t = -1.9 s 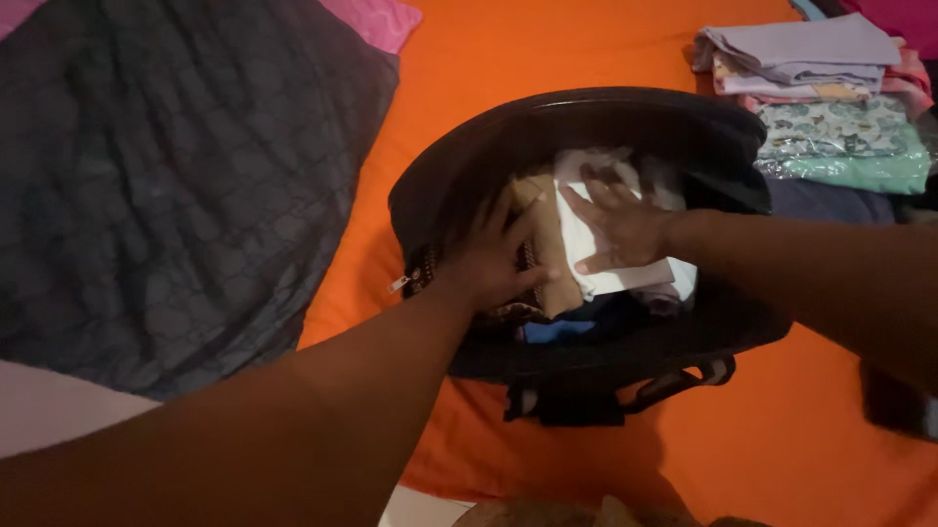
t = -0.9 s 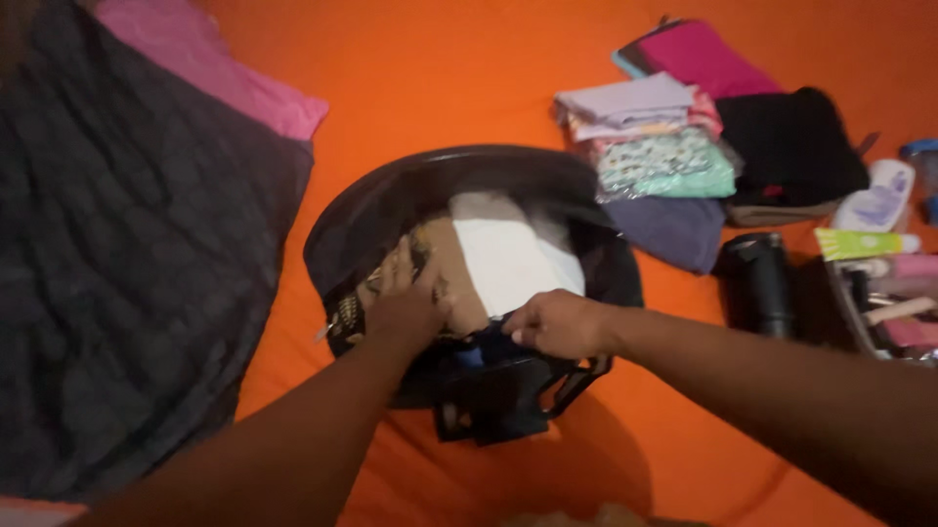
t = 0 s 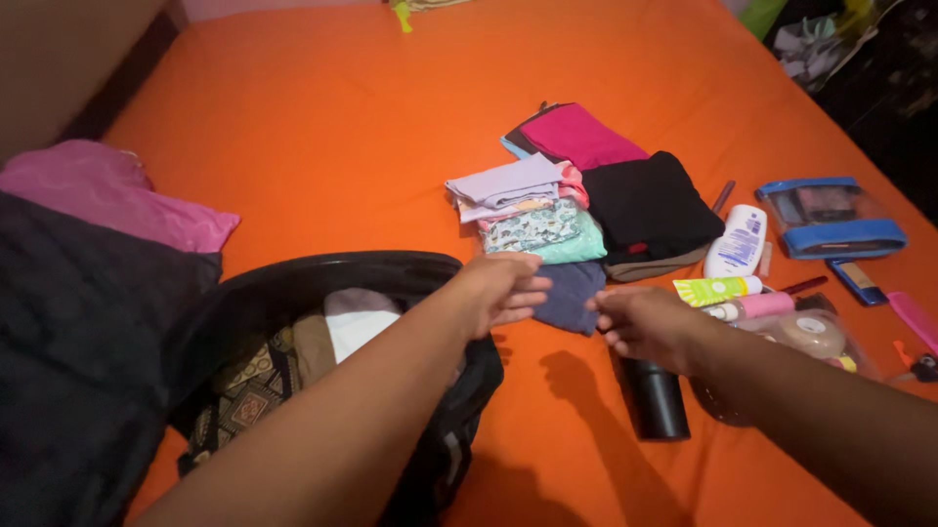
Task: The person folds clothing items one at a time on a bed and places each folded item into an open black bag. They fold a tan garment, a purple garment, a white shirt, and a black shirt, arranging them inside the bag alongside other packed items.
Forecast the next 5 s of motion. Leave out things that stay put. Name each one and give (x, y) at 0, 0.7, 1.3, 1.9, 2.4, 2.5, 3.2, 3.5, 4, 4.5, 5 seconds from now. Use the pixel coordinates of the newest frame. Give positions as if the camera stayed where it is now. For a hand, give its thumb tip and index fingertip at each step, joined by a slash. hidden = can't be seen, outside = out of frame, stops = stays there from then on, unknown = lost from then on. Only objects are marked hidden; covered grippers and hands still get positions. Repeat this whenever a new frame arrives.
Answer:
black t-shirt with tag: (648, 202) (648, 202) (643, 210) (641, 196) (638, 179) (620, 168) (538, 216) (548, 251) (642, 416) (624, 484) (579, 485)
left hand: (532, 263)/(540, 261) (581, 207)/(589, 216) (565, 220)/(571, 232) (561, 243)/(570, 255) (573, 207)/(585, 222) (563, 187)/(576, 203) (525, 110)/(558, 121) (518, 126)/(576, 126) (547, 360)/(592, 370) (572, 465)/(580, 447) (530, 493)/(530, 498)
right hand: (603, 296)/(594, 309) (645, 235)/(638, 240) (680, 236)/(679, 253) unknown

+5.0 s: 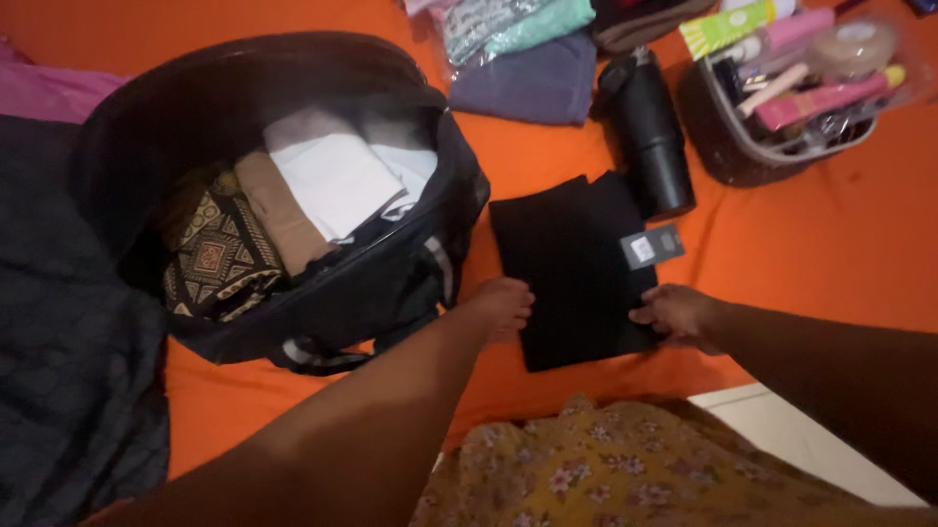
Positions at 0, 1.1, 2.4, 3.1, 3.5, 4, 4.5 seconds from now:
black duffel bag: (290, 205) (290, 205) (290, 205) (290, 205) (290, 205) (236, 206) (66, 153)
black t-shirt with tag: (575, 272) (593, 348) outside outside (70, 473) (122, 362) (104, 335)
left hand: (529, 288)/(529, 293) (537, 396)/(501, 360) unknown
right hand: (632, 313)/(643, 306) (669, 284)/(649, 279) outside (442, 331)/(440, 339) (391, 142)/(411, 143) (376, 157)/(380, 164) outside

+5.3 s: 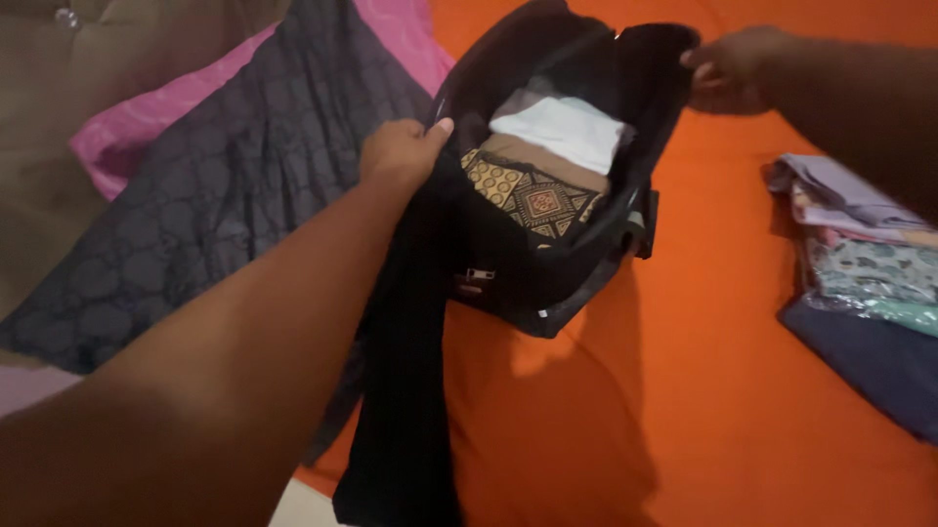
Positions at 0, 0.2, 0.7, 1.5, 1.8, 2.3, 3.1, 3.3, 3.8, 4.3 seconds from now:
black t-shirt with tag: (403, 359) (415, 368) (584, 468) hidden hidden hidden hidden hidden hidden hidden
left hand: (448, 124)/(425, 143) (457, 147)/(424, 174) (677, 324)/(669, 297) unknown
right hand: (696, 57)/(697, 69) (732, 124)/(730, 122) (766, 259)/(680, 283) unknown

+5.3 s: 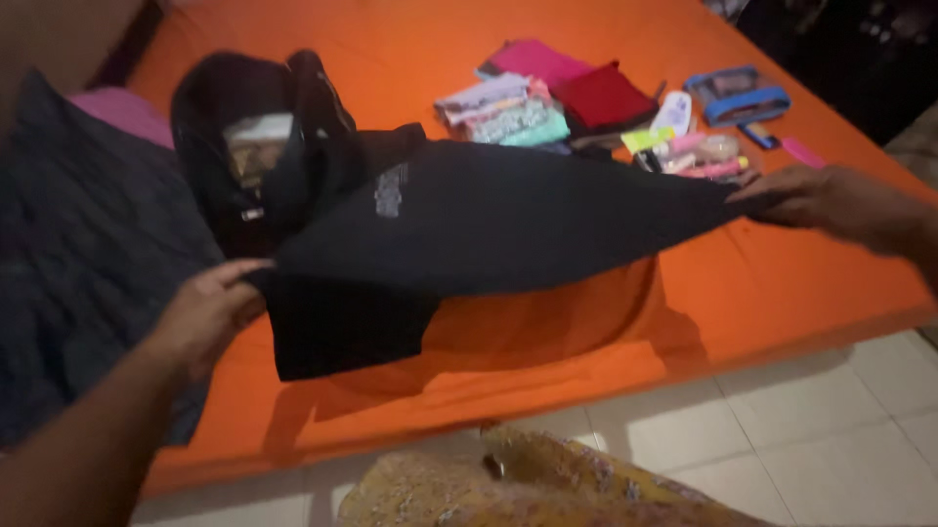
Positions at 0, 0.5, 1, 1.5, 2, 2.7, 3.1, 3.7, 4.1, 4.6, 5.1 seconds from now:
black t-shirt with tag: (491, 220) (492, 293) (468, 285) (472, 296) (475, 299) (467, 298) (483, 326) (473, 321) (468, 316) (474, 310) (491, 328)
left hand: (256, 291)/(274, 272) (300, 421)/(306, 418) (303, 341)/(330, 352) (301, 337)/(298, 346) (301, 380)/(292, 396) (285, 383)/(264, 386) (346, 324)/(338, 316) (352, 292)/(349, 289) (328, 338)/(337, 330) (351, 382)/(356, 366) (347, 327)/(348, 318)
right hand: (782, 228)/(748, 210) (711, 351)/(710, 346) (673, 296)/(661, 282) (629, 277)/(646, 293) (658, 333)/(665, 338) (628, 308)/(633, 299) (415, 378)/(400, 373) (422, 313)/(426, 300) (413, 337)/(408, 332) (436, 399)/(420, 382) (547, 268)/(546, 260)

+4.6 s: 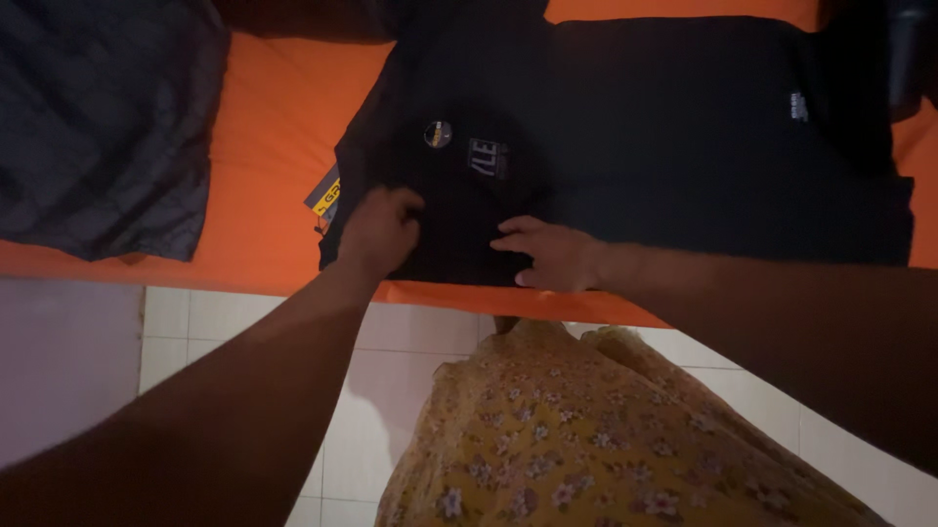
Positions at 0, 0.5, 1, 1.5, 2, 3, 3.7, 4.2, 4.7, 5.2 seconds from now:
black t-shirt with tag: (608, 158) (608, 182) (623, 199) (632, 201) (639, 192) (583, 165) (612, 196) (624, 194) (627, 192) (613, 193)
left hand: (404, 224)/(411, 202) (400, 137)/(403, 122) (411, 81)/(397, 69) (437, 13)/(414, 8) (399, 16)/(388, 25) (335, 186)/(314, 180) (599, 190)/(614, 134) (641, 239)/(658, 141) (651, 237)/(700, 149) (638, 248)/(668, 158)
right hand: (520, 277)/(498, 245) (748, 106)/(747, 88) (816, 63)/(814, 30) (877, 77)/(851, 38) outside (848, 191)/(858, 196) (862, 125)/(873, 150) (902, 148)/(905, 159) (911, 167)/(918, 194) (851, 226)/(874, 247)

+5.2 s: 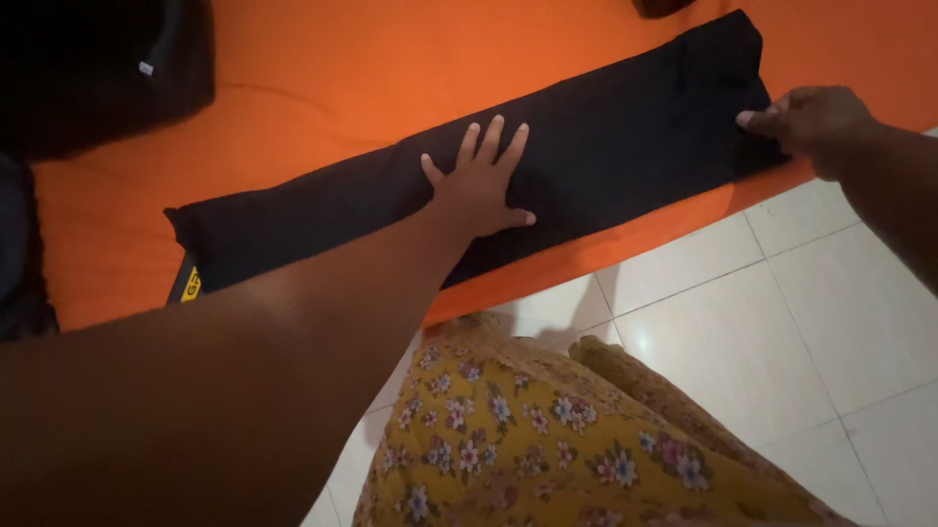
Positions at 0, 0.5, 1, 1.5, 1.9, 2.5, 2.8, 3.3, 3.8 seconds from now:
black t-shirt with tag: (498, 179) (477, 180) (457, 228) (420, 261) (393, 271) (372, 267) (378, 260) (362, 263) (397, 273)
left hand: (530, 228)/(525, 129) (404, 235)/(370, 168) (280, 310)/(265, 282) (226, 341)/(206, 321) (216, 337)/(182, 328) (207, 301)/(199, 281) (240, 315)/(211, 273) (251, 312)/(203, 268) (236, 328)/(175, 287)
right hand: (745, 122)/(778, 133) (705, 135)/(707, 111) (482, 179)/(487, 177) (346, 247)/(350, 254) (308, 280)/(306, 262) (279, 261)/(304, 236) (306, 289)/(294, 218) (308, 284)/(276, 230) (392, 250)/(395, 196)

